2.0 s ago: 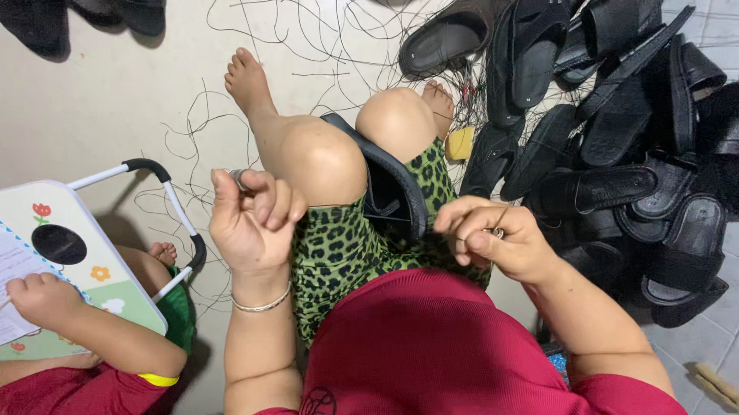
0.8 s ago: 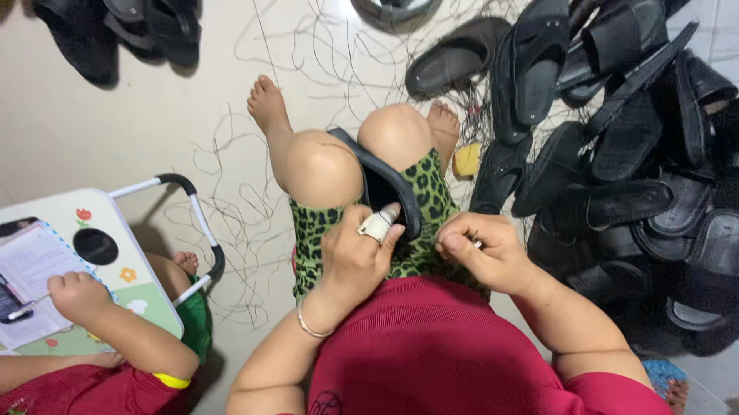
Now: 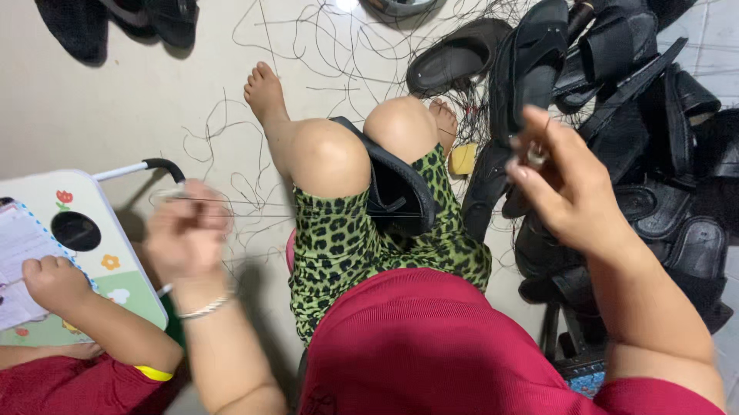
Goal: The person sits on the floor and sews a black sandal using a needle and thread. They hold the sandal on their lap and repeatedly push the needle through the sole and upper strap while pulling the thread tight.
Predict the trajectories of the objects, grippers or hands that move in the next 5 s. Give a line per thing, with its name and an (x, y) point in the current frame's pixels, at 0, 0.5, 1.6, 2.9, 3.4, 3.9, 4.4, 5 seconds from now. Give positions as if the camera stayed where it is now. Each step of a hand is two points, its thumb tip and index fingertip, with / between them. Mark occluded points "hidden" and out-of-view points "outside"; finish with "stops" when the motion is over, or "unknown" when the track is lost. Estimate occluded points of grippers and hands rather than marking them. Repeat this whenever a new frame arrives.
sewing awl needle: (536, 153) (447, 208) (437, 202) (435, 204) hidden hidden hidden hidden
black sewing thread: (318, 216) (411, 211) (405, 206) (410, 208) (459, 200) (435, 222) (497, 175) (348, 194)
left hand: (189, 210)/(193, 204) (420, 227)/(393, 169) (428, 270)/(441, 238) (410, 251)/(418, 224) (411, 206)/(416, 177) (392, 197)/(399, 191) (378, 228)/(374, 243) (210, 163)/(243, 152)
right hand: (517, 171)/(527, 114) (469, 219)/(448, 208) (453, 203)/(451, 193) (455, 209)/(450, 202) (563, 238)/(504, 201) (467, 238)/(482, 260) (673, 89)/(674, 91) (459, 221)/(446, 231)

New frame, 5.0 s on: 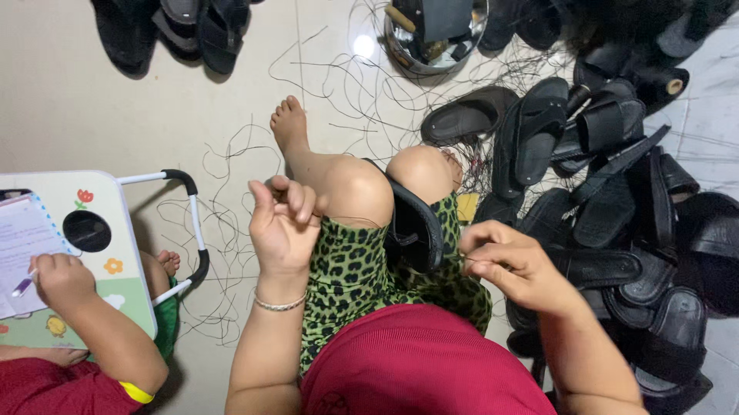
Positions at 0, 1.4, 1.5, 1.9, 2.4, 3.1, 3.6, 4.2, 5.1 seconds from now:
black sandal with stitched sole: (411, 217) (411, 217) (411, 217) (420, 204) (418, 193) (416, 190) (410, 196) stops
sewing awl needle: hidden hidden (530, 243) (461, 278) (467, 273) (448, 256) (444, 257) hidden hidden
black sewing thread: (375, 227) (359, 269) (341, 264) (441, 277) hidden hidden (430, 250) (460, 257) (442, 259)
left hand: (251, 183)/(284, 178) (270, 242)/(282, 258) (257, 229)/(244, 232) (445, 303)/(443, 243) (454, 286)/(454, 234) (441, 271)/(435, 260) (426, 253)/(432, 236) (444, 263)/(441, 227) (417, 238)/(404, 231)
right hand: (474, 264)/(460, 272) (452, 247)/(448, 221) (502, 239)/(527, 195) (480, 298)/(466, 277) (491, 292)/(469, 277) (464, 265)/(464, 248) (460, 263)/(457, 249) (470, 260)/(465, 263) (449, 281)/(457, 270)

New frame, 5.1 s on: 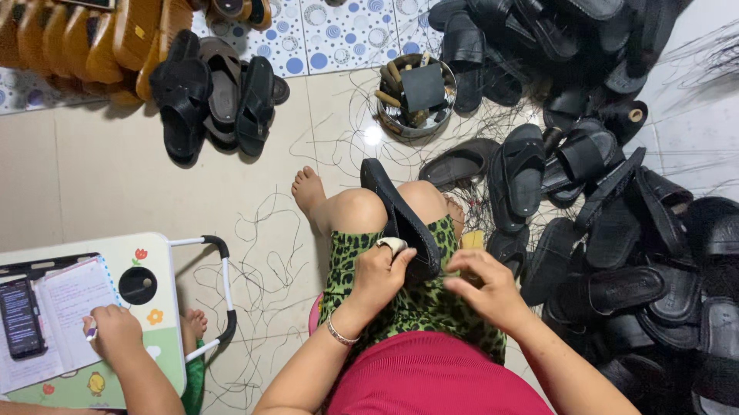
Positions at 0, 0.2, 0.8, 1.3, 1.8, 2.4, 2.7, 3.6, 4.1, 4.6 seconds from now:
black sandal with stitched sole: (402, 219) (401, 218) (401, 220) (399, 217) (399, 217) (399, 217) (396, 206) (398, 208) (391, 211) (378, 213)
black sewing thread: (436, 265) (444, 256) (434, 260) (418, 271) (420, 253) (399, 240) hidden hidden hidden hidden
left hand: (413, 251)/(402, 249) (413, 249)/(399, 247) (411, 251)/(396, 256) (417, 261)/(419, 266) (388, 247)/(405, 232) (349, 217)/(358, 215) (408, 259)/(411, 251) unknown
right hand: (443, 281)/(448, 271) (468, 253)/(470, 277) (465, 255)/(459, 275) (422, 283)/(416, 273) (462, 252)/(467, 228) (471, 219)/(465, 246) (430, 244)/(427, 243) (423, 242)/(421, 217) (420, 242)/(416, 219) (412, 243)/(407, 220)

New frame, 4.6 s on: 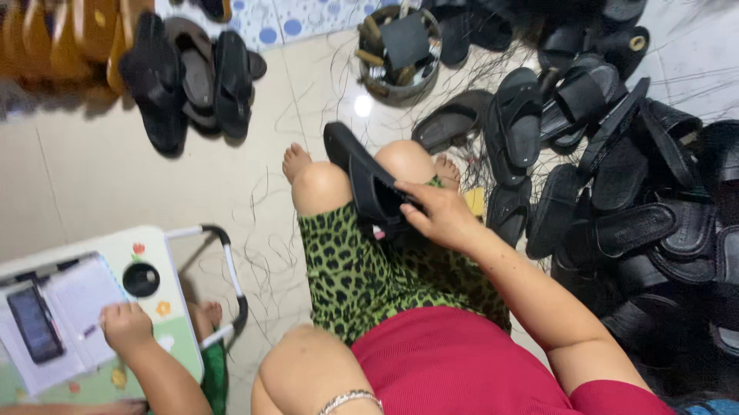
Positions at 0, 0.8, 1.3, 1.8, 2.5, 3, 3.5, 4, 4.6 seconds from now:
black sandal with stitched sole: (367, 182) (386, 208) (379, 187) (378, 185) (371, 180) (378, 188) stops
sewing awl needle: hidden hidden (439, 246) (439, 242) (419, 239) (421, 237) hidden hidden hidden
black sewing thread: hidden hidden hidden hidden hidden hidden (427, 227) (431, 239) (470, 212)
left hand: (114, 414)/outside (367, 283)/(344, 305) (428, 269)/(407, 206) (434, 261)/(409, 203) (435, 257)/(410, 201) (430, 279)/(430, 263) (414, 241)/(410, 227) (407, 236)/(409, 227) (385, 276)/(375, 287)
right hand: (404, 207)/(397, 185) (428, 221)/(430, 213) (459, 258)/(439, 244) (462, 248)/(443, 241) (436, 244)/(432, 234) (438, 241)/(430, 231) (470, 239)/(445, 232) (449, 247)/(460, 269) (569, 138)/(569, 137)

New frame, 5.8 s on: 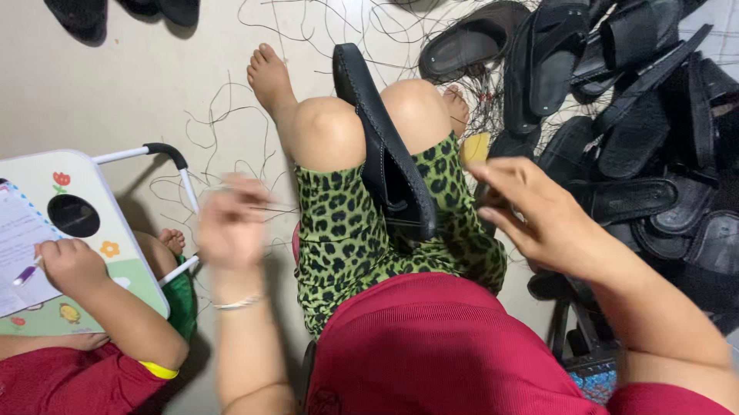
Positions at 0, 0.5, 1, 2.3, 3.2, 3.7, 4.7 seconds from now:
black sandal with stitched sole: (386, 148) (380, 133) (378, 122) (377, 131) (383, 144) (381, 145) (378, 153)
sewing awl needle: hidden (448, 215) (452, 206) hidden (428, 212) (428, 214) hidden
black sewing thread: (335, 216) (414, 220) hidden hidden hidden (409, 208) (446, 210)
left hand: (219, 194)/(242, 217) (420, 241)/(399, 180) (443, 222)/(419, 171) (403, 233)/(396, 247) (407, 225)/(399, 200) (405, 210)/(406, 201) (421, 209)/(396, 219)
right hand: (482, 211)/(471, 166) (479, 233)/(446, 210) (505, 238)/(454, 203) (450, 220)/(444, 210) (446, 221)/(447, 212) (452, 221)/(447, 211) (480, 211)/(475, 229)

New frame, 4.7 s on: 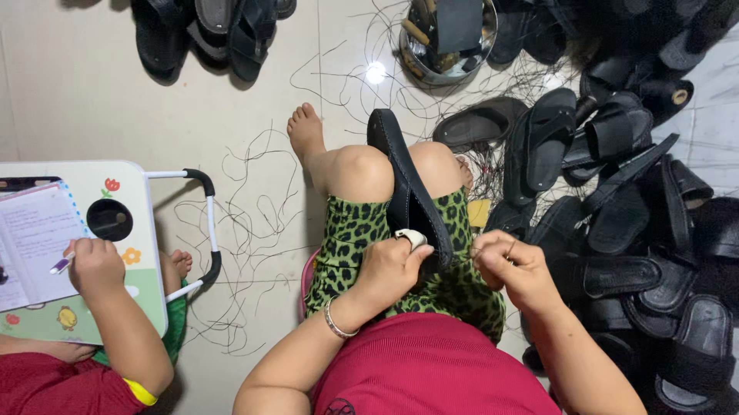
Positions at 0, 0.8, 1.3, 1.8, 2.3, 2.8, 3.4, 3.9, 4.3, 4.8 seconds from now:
black sandal with stitched sole: (409, 190) (411, 175) (411, 175) (411, 175) (410, 182) (407, 173) (408, 178) (406, 179) (397, 169) (407, 181)
black sewing thread: (455, 251) (525, 231) (398, 239) (458, 246) (412, 251) (420, 252) (431, 252) stops
left hand: (433, 248)/(410, 256) (397, 287)/(362, 294) (267, 193)/(298, 190) (455, 265)/(445, 242) (336, 219)/(300, 191) (456, 270)/(433, 216) (446, 292)/(443, 281) (430, 274)/(410, 263) (449, 270)/(429, 215) (438, 290)/(443, 266)
right hand: (485, 255)/(479, 271) (643, 172)/(640, 171) (470, 262)/(461, 271) (481, 238)/(474, 241) (486, 267)/(457, 245) (502, 269)/(459, 246) (462, 251)/(456, 241) (477, 253)/(465, 248) (473, 260)/(454, 253) (460, 251)/(455, 240)

